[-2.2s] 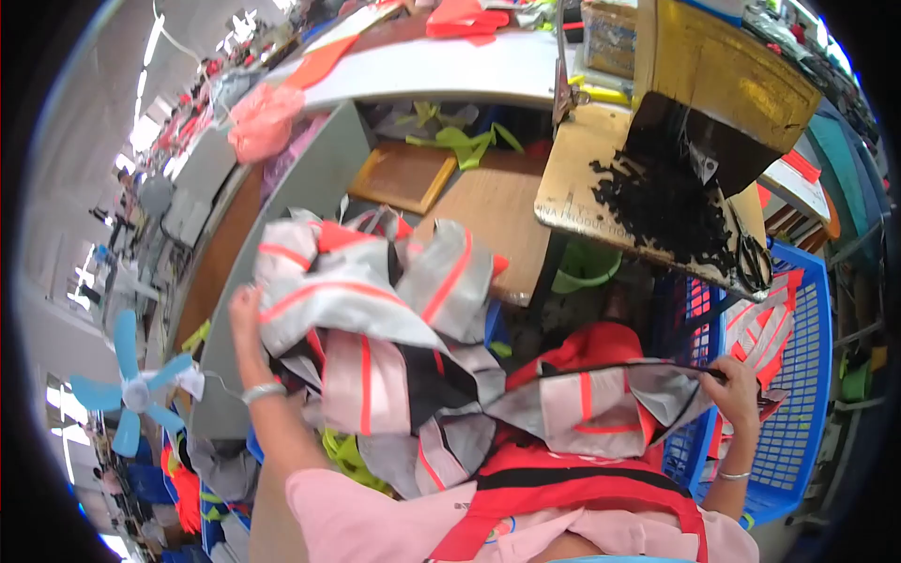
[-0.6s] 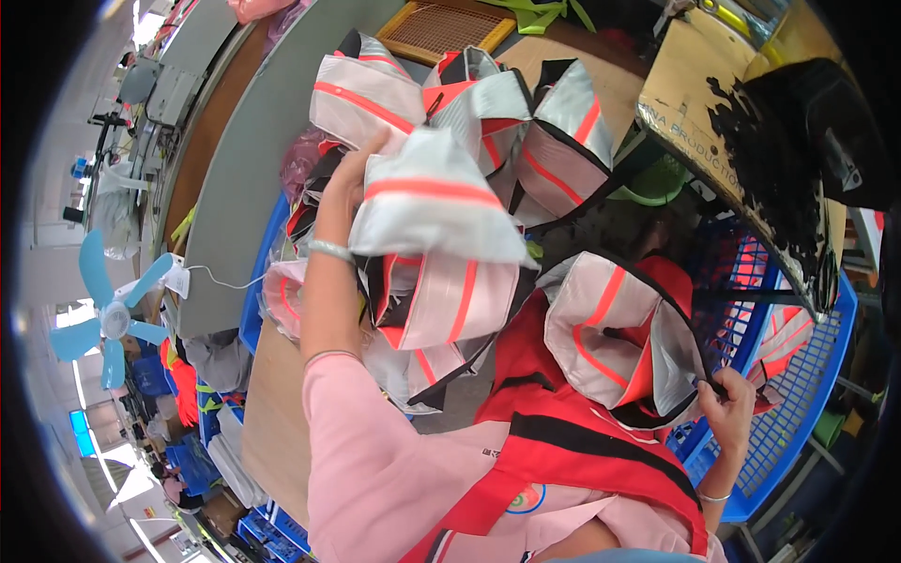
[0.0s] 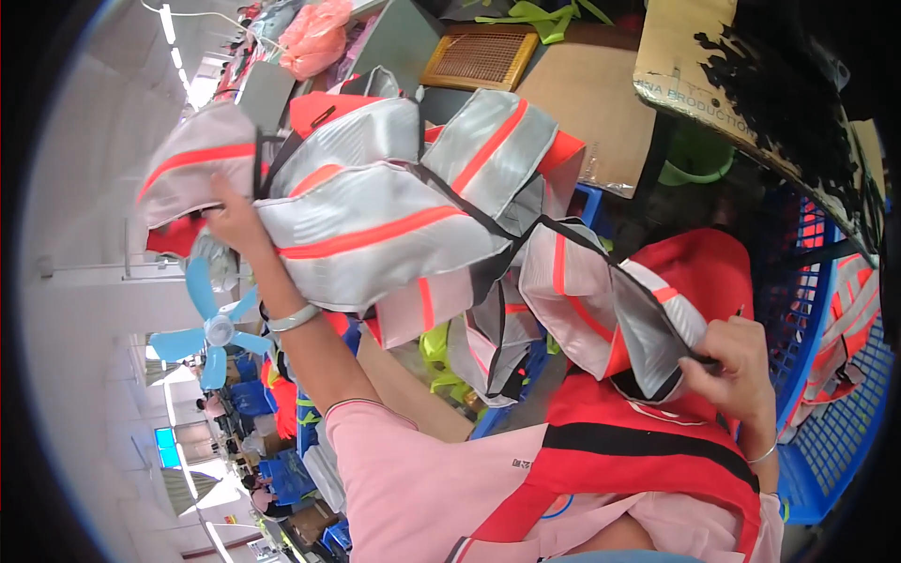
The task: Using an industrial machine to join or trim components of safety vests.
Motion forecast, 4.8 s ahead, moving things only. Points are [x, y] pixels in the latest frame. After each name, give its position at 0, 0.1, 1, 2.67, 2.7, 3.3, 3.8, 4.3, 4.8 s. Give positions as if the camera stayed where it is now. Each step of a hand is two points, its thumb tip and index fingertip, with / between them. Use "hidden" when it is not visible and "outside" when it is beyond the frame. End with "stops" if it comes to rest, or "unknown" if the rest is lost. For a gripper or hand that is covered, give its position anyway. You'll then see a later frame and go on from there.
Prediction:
chain of grey and orange safety vests: [387, 211] [386, 211] [516, 215] [361, 245] [368, 244] [448, 261] [479, 217] [470, 204] [478, 205]
single grey and orange safety vest: [605, 310] [605, 320] [648, 312] [613, 320] [616, 320] [718, 320] [739, 323] [728, 316] [724, 316]
left hand: [216, 173]/[237, 199] [278, 172]/[262, 149] [461, 176]/[460, 165] [245, 254]/[234, 250] [247, 266]/[235, 260] [408, 337]/[415, 326] [408, 149]/[391, 158] [391, 150]/[416, 138] [431, 142]/[429, 143]
right hand: [688, 365]/[706, 363] [677, 381]/[697, 377] [729, 348]/[748, 350] [713, 354]/[731, 355] [712, 355]/[729, 356] [816, 342]/[820, 355] [830, 361]/[832, 367] [811, 348]/[819, 357] [801, 350]/[809, 354]

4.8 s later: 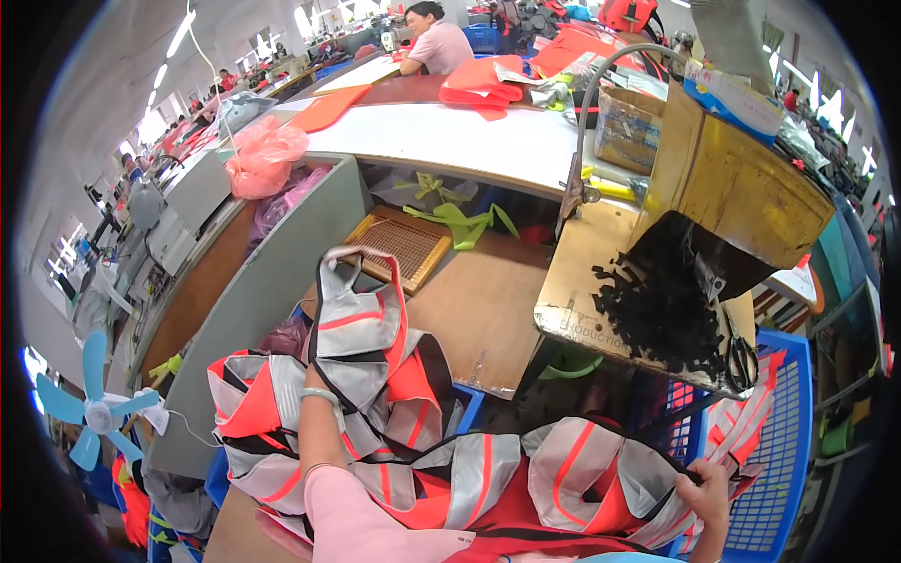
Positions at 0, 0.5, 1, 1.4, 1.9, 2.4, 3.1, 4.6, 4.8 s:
chain of grey and orange safety vests: [369, 387] [363, 403] [324, 396] [372, 392] stops
single grey and orange safety vest: [602, 479] [598, 475] [605, 482] [621, 475] [615, 468] [662, 417] [654, 383] [632, 463] [626, 452]
left hand: [337, 316]/[333, 315] [289, 324]/[282, 326] [215, 284]/[194, 272] [606, 467]/[620, 414] [648, 449]/[662, 437] [684, 362]/[674, 356] [680, 309]/[666, 301] [697, 419]/[679, 421] [628, 460]/[627, 440]
right hand: [680, 481]/[689, 481] [672, 474]/[682, 474] [673, 479]/[683, 478] [667, 474]/[680, 470] [673, 456]/[684, 445] [710, 375]/[706, 363] [707, 322]/[698, 320] [640, 448]/[646, 432] [652, 449]/[658, 446]

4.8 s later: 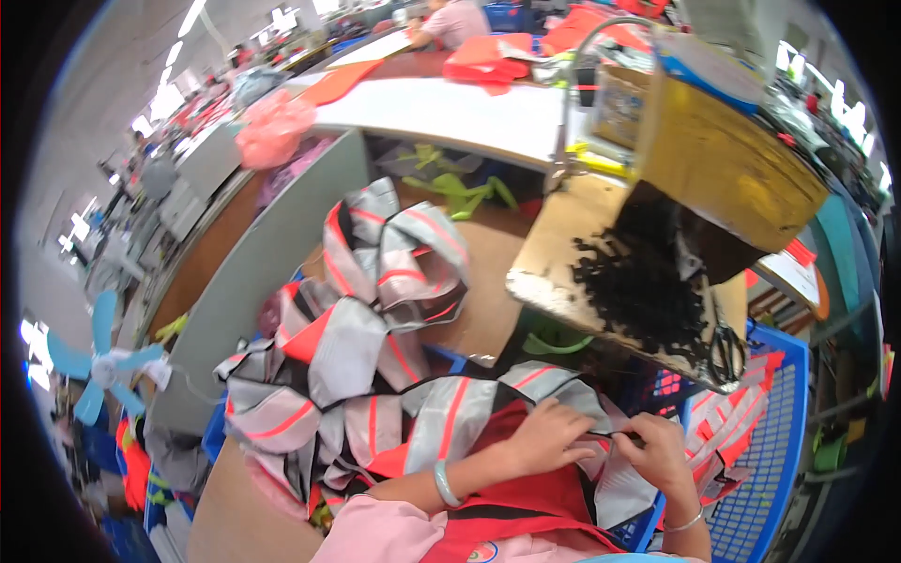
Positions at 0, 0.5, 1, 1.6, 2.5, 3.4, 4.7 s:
single grey and orange safety vest: [591, 436] [593, 464] [624, 412] [622, 380] [627, 380] [665, 423] [644, 392]
left hand: [592, 446]/[594, 425] [623, 422]/[624, 409] [645, 341]/[638, 336] [655, 289]/[645, 286] [661, 270]/[654, 266] [661, 413]/[656, 399] [638, 337]/[633, 328]
right hand: [618, 438]/[625, 435] [653, 422]/[661, 414] [675, 364]/[669, 357] [680, 311]/[672, 310] [687, 296]/[681, 290] [585, 448]/[594, 428] [681, 359]/[685, 356]

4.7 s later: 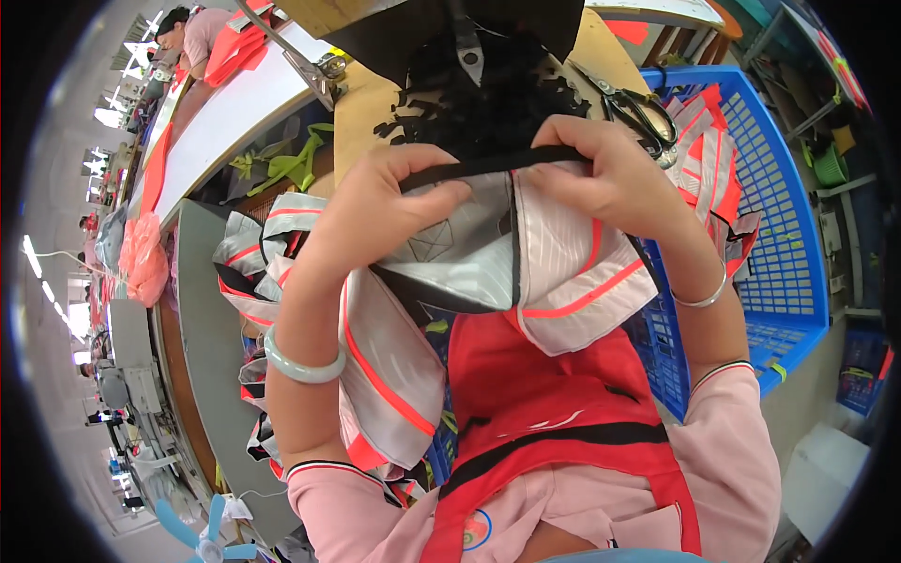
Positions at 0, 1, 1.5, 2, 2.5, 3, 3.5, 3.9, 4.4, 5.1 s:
single grey and orange safety vest: [521, 246] [499, 188] [547, 319] [589, 337] [564, 306] [551, 334] [509, 324] [564, 411] [611, 390] [606, 235]
left hand: [459, 193]/[452, 184] [441, 119]/[439, 108] [490, 197]/[491, 185] [540, 258]/[550, 254] [557, 366]/[551, 356] [596, 411]/[592, 396] [554, 402]/[566, 378] [527, 433]/[537, 411] [520, 401]/[504, 379] [460, 164]/[454, 159]
right hand: [537, 176]/[547, 165] [503, 97]/[507, 99] [531, 311]/[507, 274] [524, 313]/[514, 300] [619, 361]/[629, 338] [552, 383]/[541, 341] [586, 415]/[583, 408] [558, 411]/[557, 399] [606, 378]/[604, 367] [548, 143]/[553, 131]

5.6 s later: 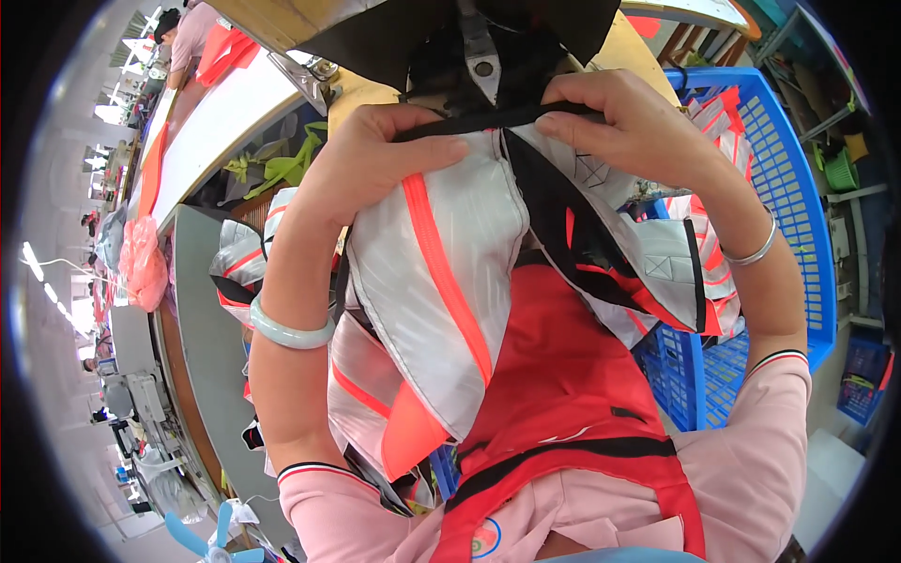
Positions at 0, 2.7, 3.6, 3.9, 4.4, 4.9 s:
chain of grey and orange safety vests: [394, 331] [365, 351] [343, 381] [354, 395] [347, 394] [365, 395]
single grey and orange safety vest: [612, 239] [851, 346] hidden hidden hidden hidden
left hand: [457, 151]/[451, 136] [480, 342]/[476, 317] [350, 473]/[358, 468] [347, 459]/[354, 447] [283, 417]/[278, 402] [368, 429]/[336, 419]
right hand: [550, 124]/[557, 116] [864, 341]/[870, 319] [570, 321]/[572, 318] [585, 323]/[590, 321] [586, 361]/[590, 359] [592, 366]/[598, 367]

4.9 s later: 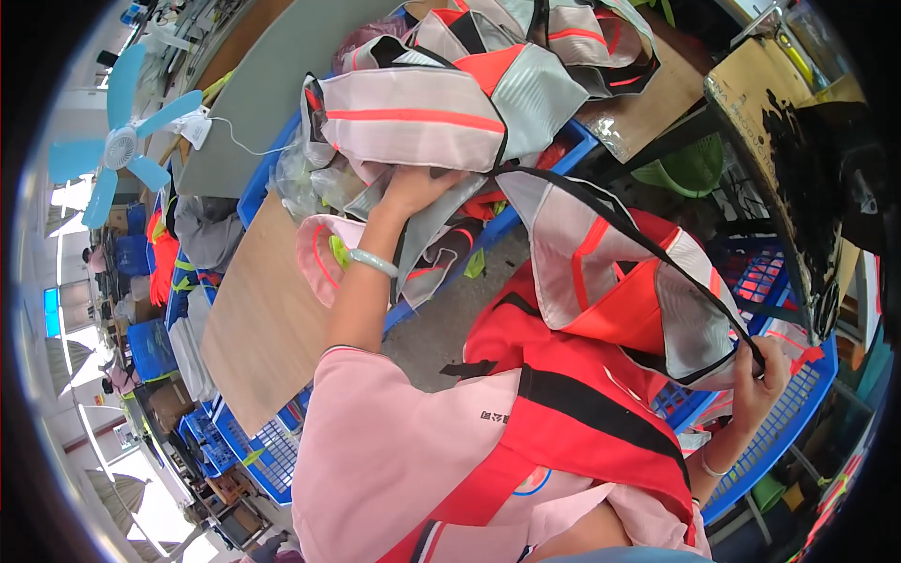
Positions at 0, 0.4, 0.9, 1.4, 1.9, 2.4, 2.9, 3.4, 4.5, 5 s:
chain of grey and orange safety vests: [479, 148] [474, 176] [524, 188] [453, 197] [444, 135] [466, 136] [496, 129] [475, 130] [487, 21] [505, 105]
left hand: [464, 171]/[444, 131] [442, 212]/[447, 219] [526, 182]/[549, 183] [296, 170]/[286, 154] [471, 51]/[463, 47] [393, 52]/[401, 49] outside [373, 182]/[365, 192] [168, 88]/[128, 112] [401, 162]/[397, 132]
right hand: [746, 342]/[751, 346] [738, 335]/[743, 337] [741, 416]/[760, 417] [705, 338]/[712, 341] [682, 299]/[699, 306] [719, 311]/[723, 318] [706, 325]/[711, 328] [722, 318]/[724, 319] [679, 275]/[681, 275] [726, 320]/[728, 322]

